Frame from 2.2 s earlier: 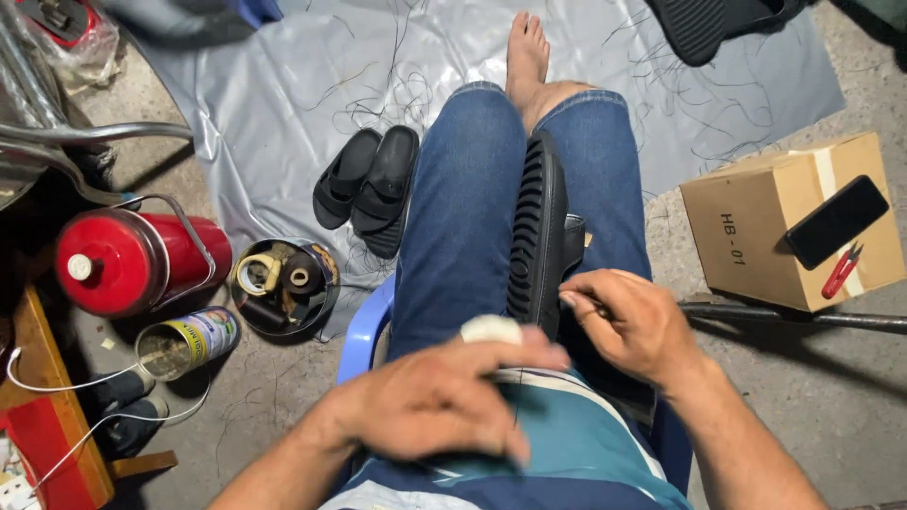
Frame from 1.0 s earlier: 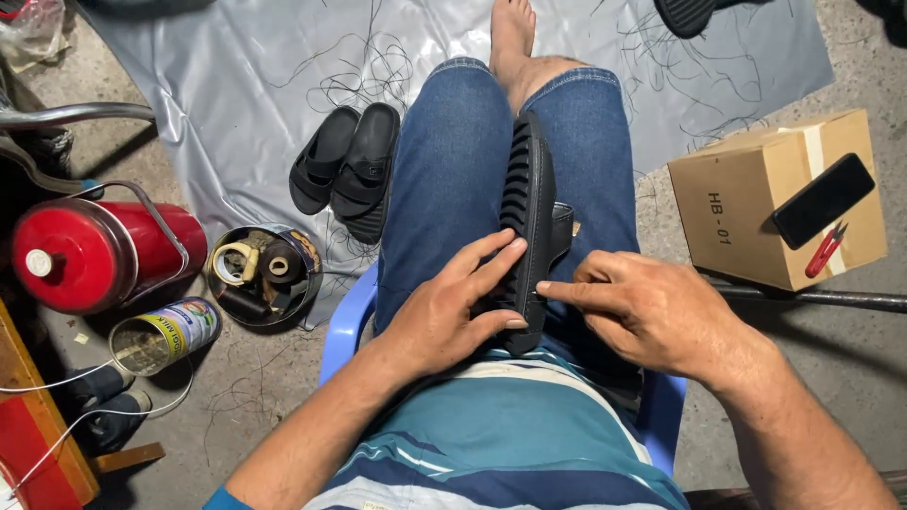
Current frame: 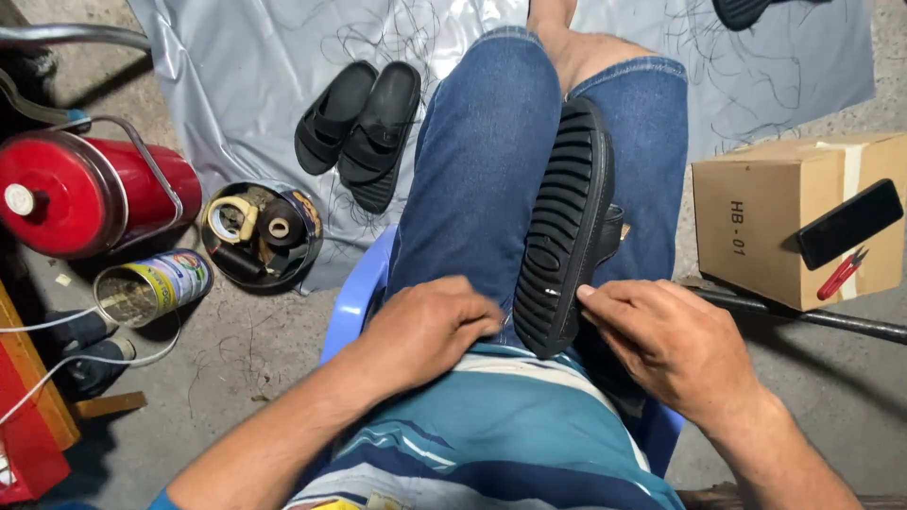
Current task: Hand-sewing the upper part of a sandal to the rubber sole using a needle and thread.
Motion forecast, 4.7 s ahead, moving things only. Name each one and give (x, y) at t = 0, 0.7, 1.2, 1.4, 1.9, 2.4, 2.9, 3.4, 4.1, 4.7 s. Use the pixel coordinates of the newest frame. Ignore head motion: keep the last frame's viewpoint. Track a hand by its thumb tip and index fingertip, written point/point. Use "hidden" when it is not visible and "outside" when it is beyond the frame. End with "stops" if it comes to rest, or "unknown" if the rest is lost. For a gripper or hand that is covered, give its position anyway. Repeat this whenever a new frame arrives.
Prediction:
black rubber sandal with ribbed sole: (570, 227) (570, 230) (576, 232) (575, 231) (573, 235) (574, 237) (570, 239) (572, 245) (577, 234) (573, 220)
sewing awl needle: (581, 296) (594, 301) (627, 314) (630, 337) (816, 264) (617, 304) (616, 303) (589, 294) (585, 297) (574, 284)
black sewing thread: (510, 309) (543, 297) (597, 302) (578, 319) (587, 320) (589, 311) (576, 295) hidden hidden hidden
left hand: (495, 327)/(501, 322) (525, 313)/(583, 276) (585, 303)/(589, 300) (559, 306)/(562, 297) (537, 350)/(545, 346) (530, 454)/(553, 468) (508, 315)/(554, 282) (520, 307)/(536, 252) (551, 323)/(570, 252) (555, 319)/(565, 241)
right hand: (596, 323)/(579, 292) (620, 347)/(582, 293) (615, 339)/(617, 261) (586, 339)/(578, 336) (838, 230)/(834, 246) (597, 299)/(590, 284) (601, 304)/(592, 299) (630, 316)/(579, 288) (613, 339)/(578, 285) (592, 298)/(570, 277)

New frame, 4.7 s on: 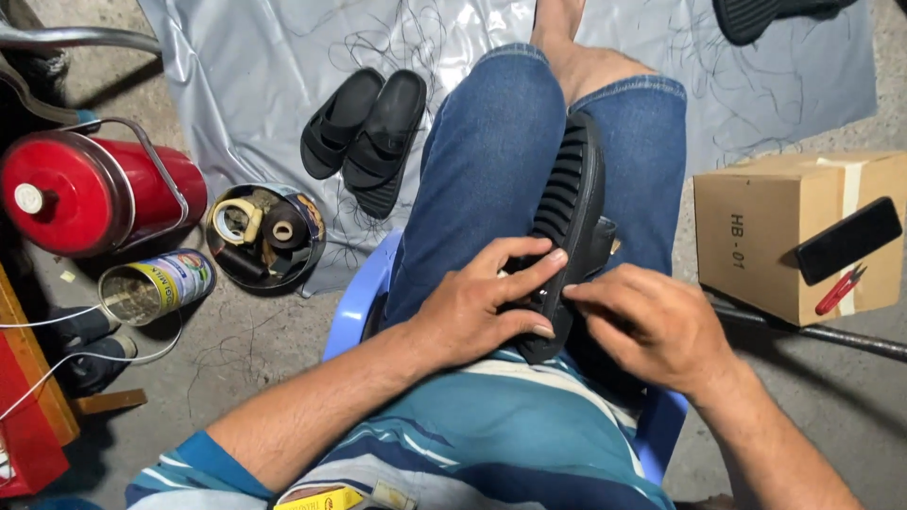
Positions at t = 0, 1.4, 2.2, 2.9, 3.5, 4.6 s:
black rubber sandal with ribbed sole: (570, 234) (572, 261) (575, 270) stops
sewing awl needle: (570, 296) (584, 329) (634, 351) outside (610, 335) (590, 318)
black sewing thread: hidden (540, 325) (579, 336) (599, 344) (574, 325) hidden
left hand: (551, 330)/(561, 254) (513, 341)/(585, 298) (565, 339)/(571, 325) (533, 374)/(554, 357) (536, 412)/(551, 326) (547, 349)/(564, 270)
right hand: (587, 310)/(566, 289) (588, 361)/(575, 322) (594, 342)/(582, 334) (883, 289)/outside (586, 322)/(587, 311) (625, 345)/(577, 312)

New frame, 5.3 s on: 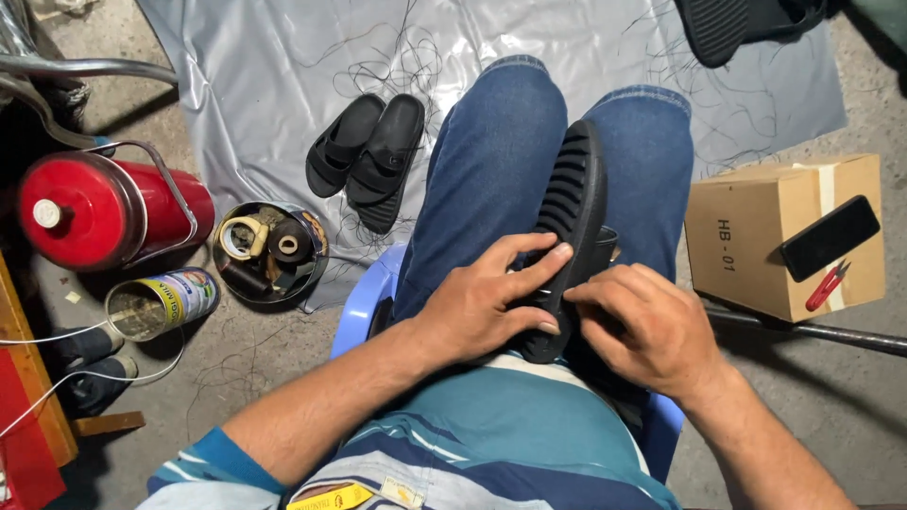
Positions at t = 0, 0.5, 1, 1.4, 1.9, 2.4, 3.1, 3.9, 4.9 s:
black rubber sandal with ribbed sole: (570, 241) (569, 246) (573, 245) (577, 248) (583, 249) (579, 251) (572, 254) (581, 258) (578, 261)
sewing awl needle: (571, 297) (572, 300) (588, 309) (640, 316) (632, 343) (636, 343) (701, 331) (628, 325) (596, 307)
black sewing thread: hidden (534, 308) (548, 303) (610, 311) (583, 319) (583, 329) (596, 323) (588, 310) hidden
left hand: (556, 326)/(568, 247) (511, 349)/(522, 344) (516, 321)/(585, 288) (593, 341)/(606, 296) (567, 319)/(574, 303) (551, 337)/(563, 334) (519, 343)/(547, 336) (548, 341)/(561, 294) (559, 331)/(578, 253)
right hand: (580, 314)/(566, 292) (603, 332)/(577, 298) (597, 343)/(582, 306) (675, 352)/(628, 298) (596, 336)/(587, 340) (599, 346)/(595, 342) (681, 317)/(681, 324) (592, 310)/(589, 310) (628, 331)/(587, 306)

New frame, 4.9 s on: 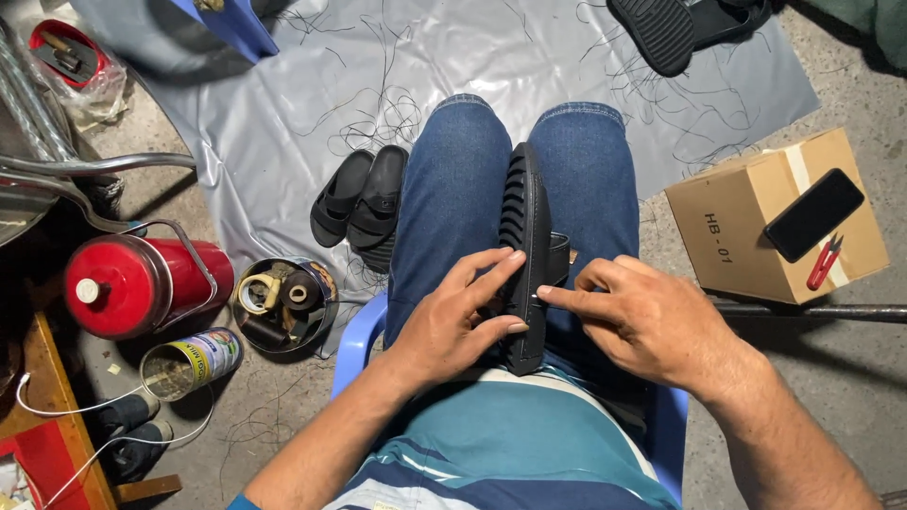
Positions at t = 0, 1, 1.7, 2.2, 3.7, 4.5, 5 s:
sewing awl needle: (554, 299) (534, 294) (540, 298) (614, 302) (578, 290) (558, 292) (558, 297)
black sewing thread: hidden hidden (502, 290) (564, 300) (539, 294) hidden hidden
left hand: (520, 325)/(521, 250) (519, 325)/(516, 255) (496, 298)/(497, 274) (528, 328)/(540, 276) (447, 394)/(481, 405) (401, 239)/(405, 228) (522, 323)/(520, 246)
right hand: (586, 317)/(546, 300) (549, 305)/(540, 291) (571, 328)/(541, 294) (650, 340)/(597, 285) (557, 292)/(554, 281) (596, 311)/(552, 284) (589, 318)/(544, 283)

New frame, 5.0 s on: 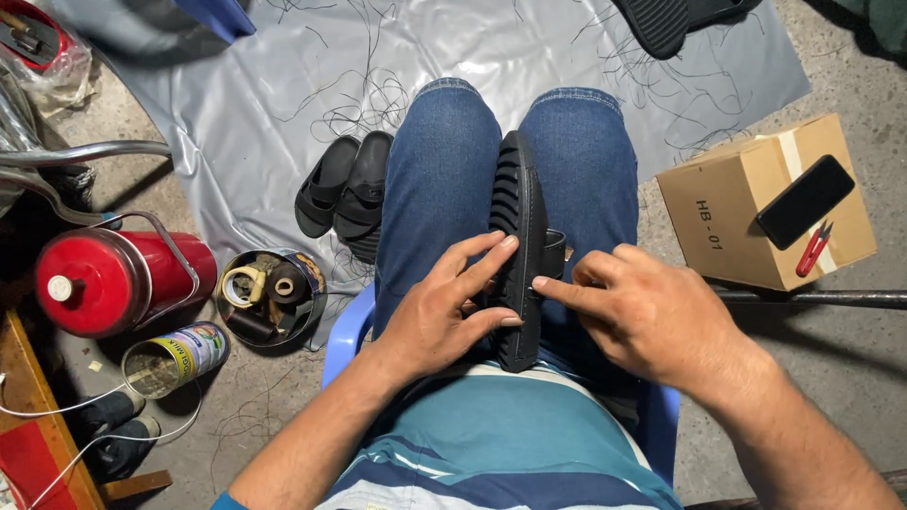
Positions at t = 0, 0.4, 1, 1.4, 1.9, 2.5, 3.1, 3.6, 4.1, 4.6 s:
sewing awl needle: (550, 293) (544, 292) (531, 289) (552, 290) (604, 299) (557, 309) (582, 291) (671, 301) (632, 293) (597, 285)
black sewing thread: hidden hidden (491, 302) (502, 292) (567, 299) (536, 313) (550, 299) (554, 294) (549, 290) (548, 282)
left hand: (513, 321)/(510, 243) (518, 319)/(512, 235) (468, 342)/(478, 337) (494, 313)/(540, 260) (537, 301)/(546, 290) (513, 342)/(521, 334) (473, 407)/(496, 431) (511, 330)/(512, 269) (506, 328)/(502, 256) (486, 284)/(506, 256)
right hand: (581, 315)/(535, 280) (563, 304)/(537, 289) (566, 314)/(532, 284) (559, 314)/(538, 288) (643, 326)/(594, 277) (551, 324)/(551, 322) (565, 295)/(559, 286) (661, 320)/(632, 289) (589, 296)/(587, 247) (561, 276)/(552, 270)

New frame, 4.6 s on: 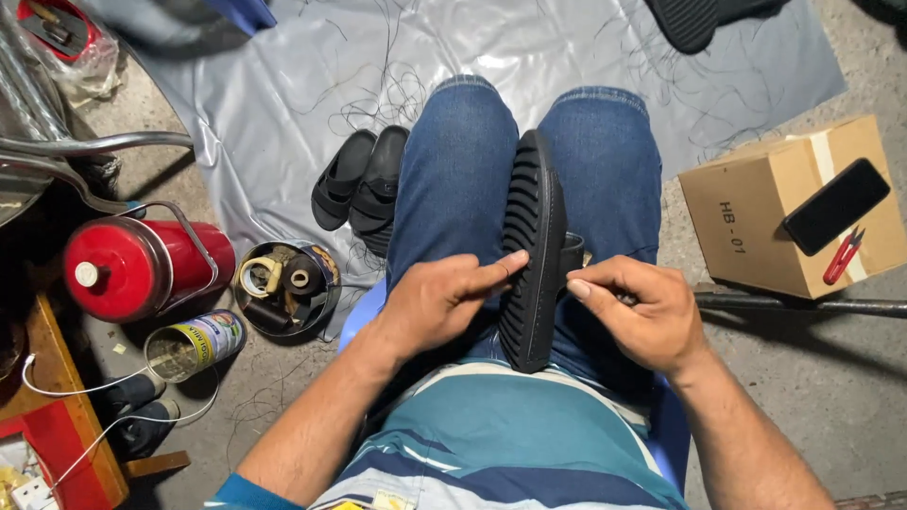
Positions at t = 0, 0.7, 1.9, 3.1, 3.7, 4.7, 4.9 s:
sewing awl needle: (612, 295) (564, 294) (550, 292) (619, 296) (573, 319) (610, 307) (606, 311)
black sewing thread: (563, 289) hidden hidden (584, 300) (549, 322) (562, 295) (559, 294)
left hand: (499, 288)/(521, 261) (512, 314)/(519, 246) (509, 308)/(507, 251) (555, 311)/(567, 298) (532, 348)/(537, 340) (527, 336)/(532, 280) (493, 313)/(536, 276)
right hand: (576, 284)/(567, 277) (601, 314)/(553, 283) (560, 307)/(554, 288) (660, 338)/(612, 279) (567, 335)/(566, 323) (574, 291)/(565, 286) (571, 299)/(564, 294)

